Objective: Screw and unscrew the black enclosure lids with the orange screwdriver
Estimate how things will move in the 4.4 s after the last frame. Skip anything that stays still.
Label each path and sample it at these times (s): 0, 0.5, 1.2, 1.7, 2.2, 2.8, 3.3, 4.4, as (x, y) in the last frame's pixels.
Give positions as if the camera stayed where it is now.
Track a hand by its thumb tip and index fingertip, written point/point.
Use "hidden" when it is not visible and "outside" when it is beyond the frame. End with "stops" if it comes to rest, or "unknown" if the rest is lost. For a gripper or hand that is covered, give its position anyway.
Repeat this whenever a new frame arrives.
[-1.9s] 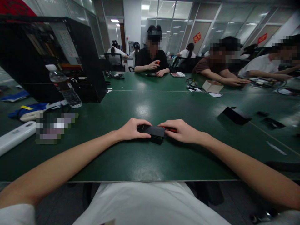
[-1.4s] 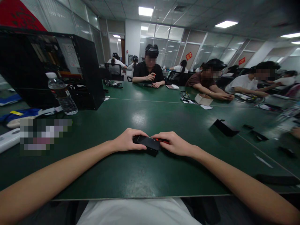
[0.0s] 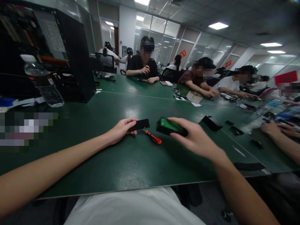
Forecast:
black enclosure with green circuit board: (172, 128) (235, 144) (229, 144) stops
flat black enclosure lid: (139, 125) (147, 135) (151, 142) (239, 133) (234, 133) (232, 138) (233, 137) (230, 139)
left hand: (139, 123)/(140, 123) (145, 133)/(144, 131) (150, 148)/(154, 143) (148, 148)/(153, 146) (148, 148)/(152, 148) (148, 148)/(153, 148) (147, 149)/(152, 149) (148, 150)/(151, 153)
right hand: (173, 135)/(168, 120) (230, 141)/(231, 137) (153, 147)/(152, 145) (241, 136)/(239, 138) (238, 133)/(238, 131) (227, 133)/(232, 133) (228, 134)/(233, 134) (230, 133)/(230, 134)

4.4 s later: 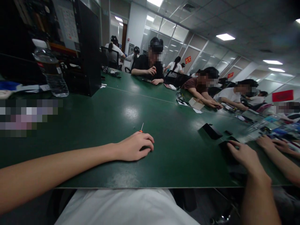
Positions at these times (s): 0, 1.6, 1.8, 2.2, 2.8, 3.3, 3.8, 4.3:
orange and black screwdriver: (141, 132) (133, 125) (131, 126) (138, 127) (139, 120) (167, 115) (162, 120) (160, 118)
black enclosure with green circuit board: (210, 132) (206, 129) (183, 125) (142, 137) (142, 139) stops
flat black enclosure lid: (212, 129) (208, 126) (184, 121) (143, 132) (143, 135) stops
left hand: (150, 150)/(153, 153) (136, 128)/(140, 122) (136, 120)/(138, 111) (140, 119)/(140, 115) (139, 116)/(139, 113) (147, 145)/(148, 135) (148, 143)/(149, 135) (146, 143)/(146, 134)
right hand: (229, 142)/(228, 143) (205, 129)/(206, 126) (186, 129)/(182, 121) (144, 143)/(141, 125) (141, 125)/(138, 120) (163, 111)/(167, 113) (157, 116)/(161, 117) (160, 119)/(155, 118)

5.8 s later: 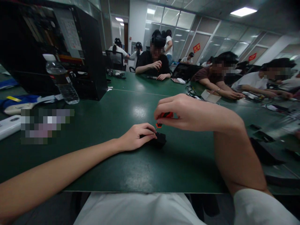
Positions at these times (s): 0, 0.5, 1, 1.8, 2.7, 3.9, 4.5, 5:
orange and black screwdriver: (161, 122) (159, 123) (161, 129) (149, 131) (186, 131) (183, 131) (173, 131) (170, 131)
left hand: (154, 137)/(157, 140) (154, 137)/(156, 140) (155, 136)/(156, 140) (165, 145)/(160, 136) (166, 144)/(160, 135) (165, 146)/(161, 135) (159, 146)/(161, 133) (155, 139)/(155, 131)
right hand: (159, 120)/(160, 124) (161, 123)/(150, 124) (159, 132)/(145, 134) (142, 118)/(146, 117) (184, 124)/(196, 132) (182, 125)/(191, 133) (171, 132)/(173, 133) (170, 134)/(169, 131)

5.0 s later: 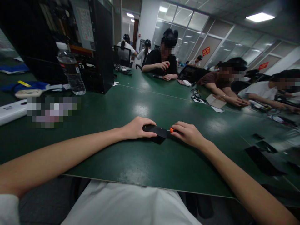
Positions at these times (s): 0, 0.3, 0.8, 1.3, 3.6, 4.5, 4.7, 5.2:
orange and black screwdriver: (172, 130) (172, 129) (166, 125) (169, 128) hidden (171, 129) stops
black enclosure with green circuit board: (155, 136) (156, 135) (155, 134) (152, 131) (151, 131) (233, 132) stops
flat black enclosure lid: (156, 131) (156, 130) (155, 128) (153, 112) (144, 108) (152, 116) (153, 116) (157, 121)
left hand: (157, 135)/(157, 127) (157, 135)/(157, 127) (157, 135)/(159, 127) (153, 111)/(154, 117) (139, 102)/(150, 111) (146, 120)/(152, 112) (147, 121)/(152, 112) (155, 124)/(156, 118)
right hand: (172, 132)/(170, 129) (172, 132)/(172, 129) (168, 131)/(164, 128) (168, 131)/(166, 128) (156, 143)/(154, 125) (231, 127)/(235, 128) (232, 126)/(237, 126) (162, 130)/(155, 124)

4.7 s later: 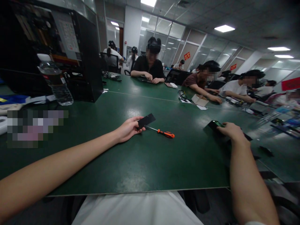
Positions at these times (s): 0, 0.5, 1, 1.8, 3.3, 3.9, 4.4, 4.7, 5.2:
black enclosure with green circuit board: (242, 151) (242, 151) (242, 151) (242, 151) (242, 151) (242, 151) (231, 149) (169, 147) (151, 142)
flat black enclosure lid: (244, 147) (244, 147) (244, 147) (244, 147) (244, 147) (244, 147) (234, 145) (170, 142) (151, 138)
flat black enclosure lid: (145, 121) (149, 126) (218, 114) (218, 124) stops
left hand: (140, 126)/(144, 117) (148, 128)/(149, 122) (146, 127)/(148, 125) (146, 127)/(148, 127) (145, 127)/(148, 127) (146, 127)/(148, 126) (145, 126)/(148, 125) (153, 141)/(157, 130) (151, 144)/(158, 135)
right hand: (216, 123)/(220, 122) (155, 134)/(148, 129) (216, 114)/(219, 112) (219, 125)/(221, 124) (211, 115)/(214, 114) (237, 125)/(243, 134) (232, 145)/(235, 146) (180, 147)/(175, 139) (160, 130)/(158, 129)

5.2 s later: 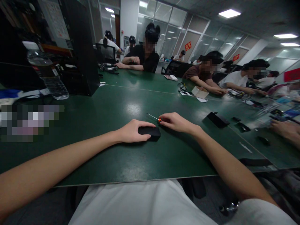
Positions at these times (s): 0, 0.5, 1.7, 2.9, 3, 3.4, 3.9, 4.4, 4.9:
orange and black screwdriver: (160, 121) (177, 100) (166, 106) (167, 109) (167, 109) (167, 110) (165, 110) (160, 112) (160, 110)
left hand: (150, 137)/(157, 128) (152, 136)/(156, 127) (152, 136)/(155, 127) (152, 136)/(155, 127) (152, 136)/(155, 127) (152, 137)/(155, 127) (152, 136)/(155, 127) (154, 131)/(157, 125) (162, 115)/(165, 116)
right hand: (159, 124)/(157, 122) (179, 100)/(174, 89) (165, 106)/(161, 105) (167, 107)/(163, 107) (168, 107)/(163, 107) (167, 106)/(162, 106) (166, 109)/(157, 112) (151, 104)/(145, 106) (154, 105)/(151, 107)

